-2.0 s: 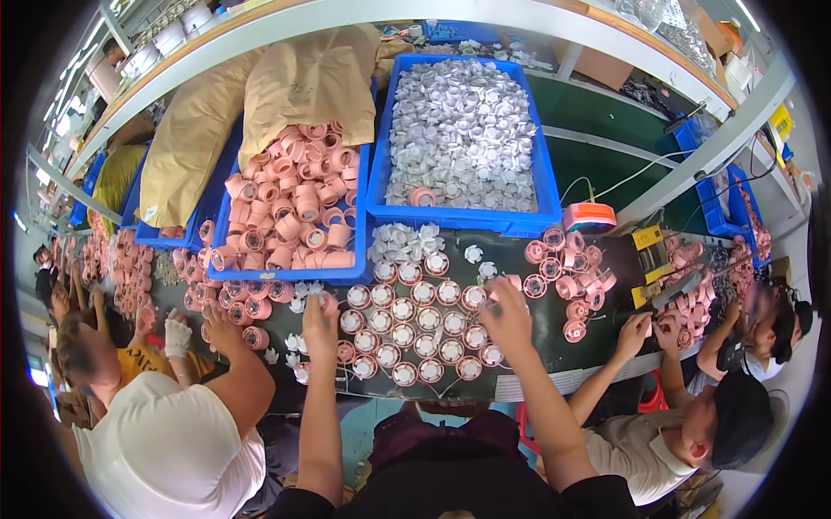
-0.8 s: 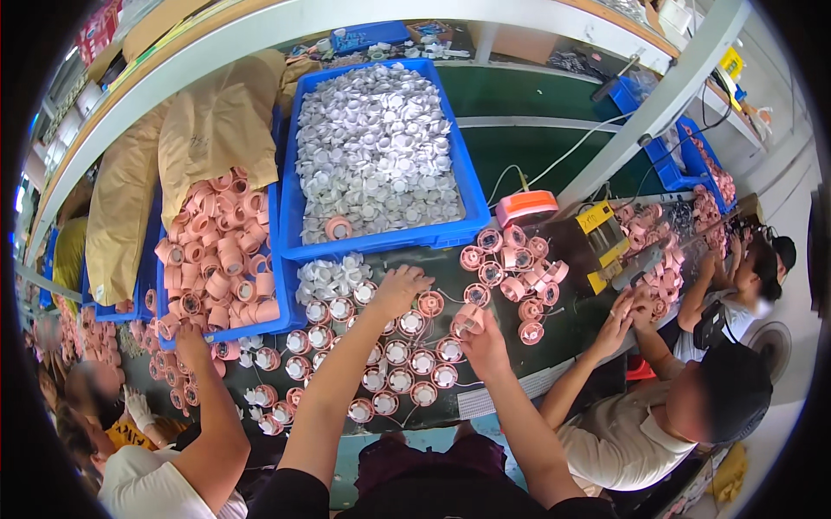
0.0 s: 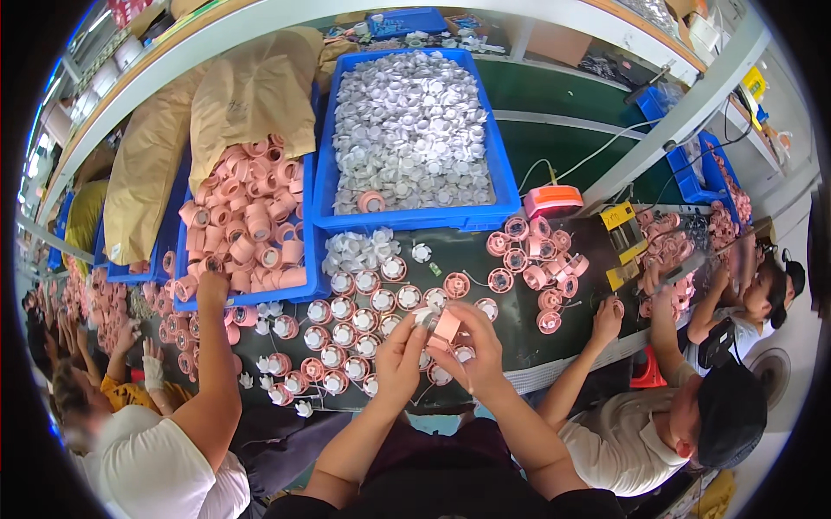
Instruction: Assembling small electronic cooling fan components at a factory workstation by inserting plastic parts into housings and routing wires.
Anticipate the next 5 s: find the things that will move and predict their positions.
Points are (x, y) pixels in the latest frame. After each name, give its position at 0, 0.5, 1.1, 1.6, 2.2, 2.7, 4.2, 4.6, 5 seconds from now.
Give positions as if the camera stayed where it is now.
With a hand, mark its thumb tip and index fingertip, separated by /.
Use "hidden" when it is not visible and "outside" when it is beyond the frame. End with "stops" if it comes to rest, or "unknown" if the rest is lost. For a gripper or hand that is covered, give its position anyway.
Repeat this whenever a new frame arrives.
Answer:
pink fan housing with wire: (445, 330) (438, 342) (407, 346) (430, 308) (434, 300) stops
pink fan housing with wire: (456, 284) (456, 284) (456, 284) (456, 284) (458, 284) (467, 320) (445, 363) (450, 321) (433, 265)
white plastic fan impeller: (426, 318) (418, 331) (394, 344) (430, 301) stops
white plastic fan impeller: (421, 252) (421, 252) (421, 252) (421, 252) (421, 252) hidden (432, 349) (441, 314) (428, 260)
left hand: (418, 330)/(420, 310) (414, 348)/(414, 322) (411, 356)/(396, 324) (308, 344)/(289, 331) (304, 349)/(290, 329) (424, 266)/(422, 251) (422, 359)/(424, 337) (433, 324)/(432, 303) (389, 265)/(394, 251)
right hand: (432, 348)/(453, 308) (425, 360)/(441, 321) (407, 368)/(411, 329) (426, 329)/(425, 305) (462, 299)/(463, 268) (461, 337)/(474, 309) (435, 373)/(450, 338) (446, 333)/(455, 300) (426, 279)/(438, 257)

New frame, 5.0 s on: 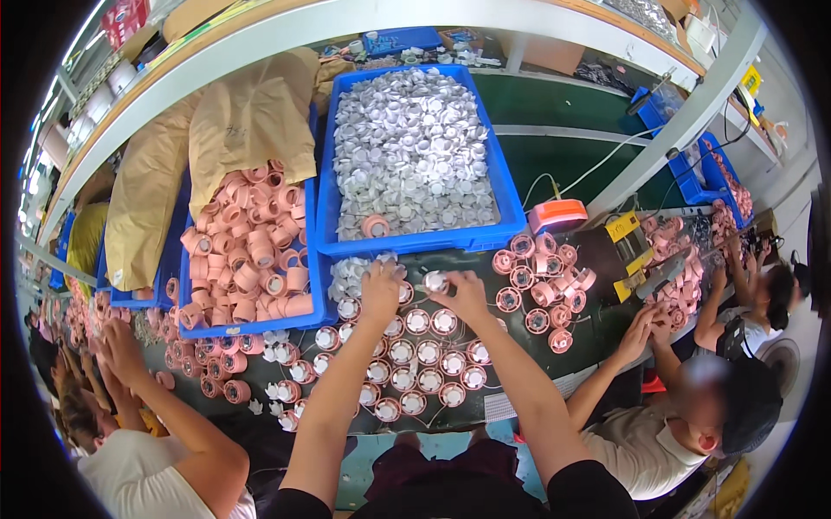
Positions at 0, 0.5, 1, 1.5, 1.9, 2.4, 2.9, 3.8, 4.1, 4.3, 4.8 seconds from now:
pink fan housing with wire: (508, 300) (509, 295) (457, 327) (432, 361) (431, 366) (437, 371) (449, 350) (467, 317) stops
pink fan housing with wire: (504, 262) (504, 262) (504, 262) (504, 262) (504, 262) (504, 262) (504, 262) (485, 298) (473, 323) (473, 334) (446, 355)
white plastic fan impeller: hidden hidden (409, 325) (409, 351) (412, 356) (425, 366) (440, 348) (467, 315) stops
white plastic fan impeller: hidden hidden (392, 258) (392, 258) (392, 258) (392, 258) (392, 258) (392, 258) (400, 254) (405, 270) (431, 341)
left hand: (396, 286)/(399, 271) (383, 278)/(385, 268) (415, 333)/(402, 319) (416, 364)/(406, 334) (416, 369)/(409, 338) (432, 380)/(424, 351) (474, 309)/(475, 283) (399, 275)/(395, 270) (400, 273)/(400, 262) (403, 269)/(401, 261) (420, 349)/(415, 324)
right hand: (433, 298)/(444, 276) (505, 301)/(501, 280) (455, 335)/(458, 306) (429, 380)/(434, 345) (427, 386)/(435, 348) (435, 390)/(442, 354) (505, 299)/(508, 274) (474, 309)/(482, 283) (466, 332)/(474, 310) (460, 334)/(477, 308) (428, 372)/(455, 334)

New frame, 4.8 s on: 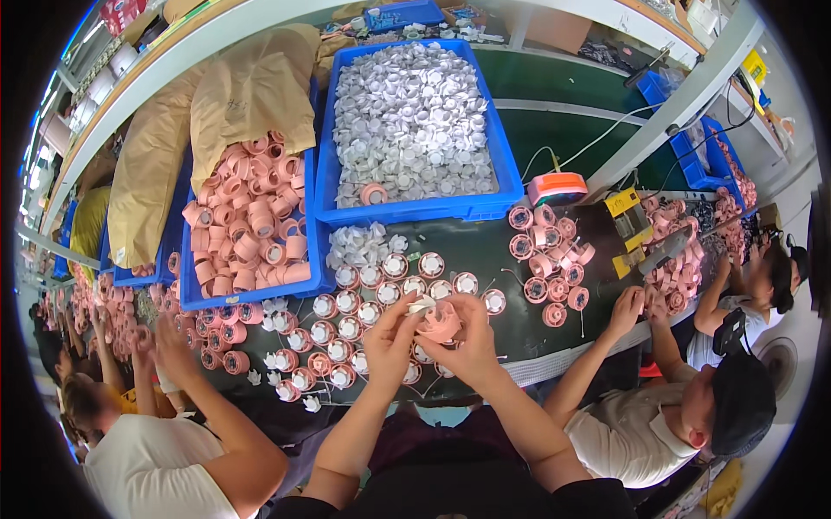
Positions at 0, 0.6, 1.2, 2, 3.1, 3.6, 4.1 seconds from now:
pink fan housing with wire: (439, 322) (429, 343) (450, 322) hidden (446, 260) stops
pink fan housing with wire: (522, 245) (522, 245) (522, 245) (489, 231) (465, 274) (477, 294) (433, 329)
white plastic fan impeller: (422, 305) (416, 323) (441, 314) hidden (446, 258) stops
left hand: (415, 317)/(410, 292) (411, 336)/(408, 313) (450, 330)/(439, 303) (449, 249)/(450, 237) (396, 256)/(392, 246) (405, 237)/(404, 232) (398, 315)/(412, 312)
right hand: (421, 340)/(449, 302) (421, 354)/(437, 312) (444, 337)/(461, 295) (479, 237)/(499, 224) (463, 288)/(468, 262) (464, 306)/(483, 278) (423, 342)/(433, 307)

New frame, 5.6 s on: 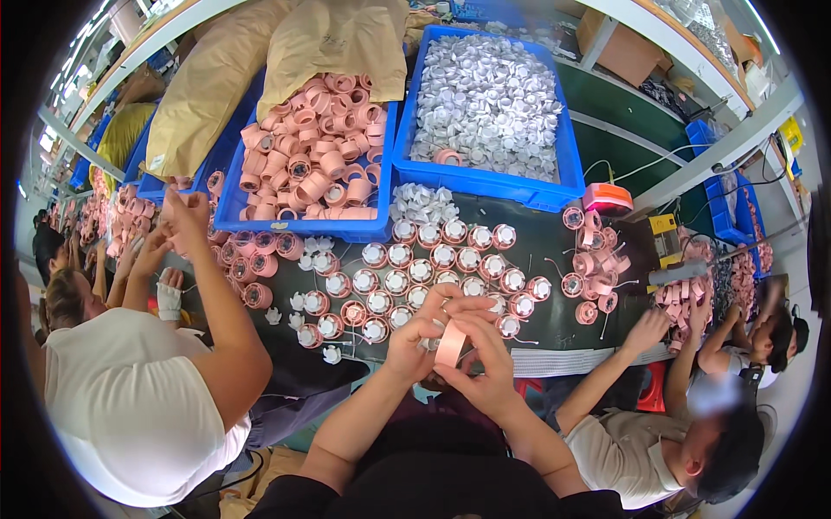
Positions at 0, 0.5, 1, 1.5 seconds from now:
pink fan housing with wire: (451, 345) (469, 331) hidden hidden
pink fan housing with wire: (571, 284) (571, 284) (566, 286) (551, 286)
left hand: (439, 331)/(463, 293) (481, 302)/(490, 288) (489, 222)/(489, 213) (495, 220)/(485, 205)
right hand: (438, 366)/(459, 323) (458, 346)/(482, 306) (563, 300)/(576, 268) (545, 298)/(558, 275)

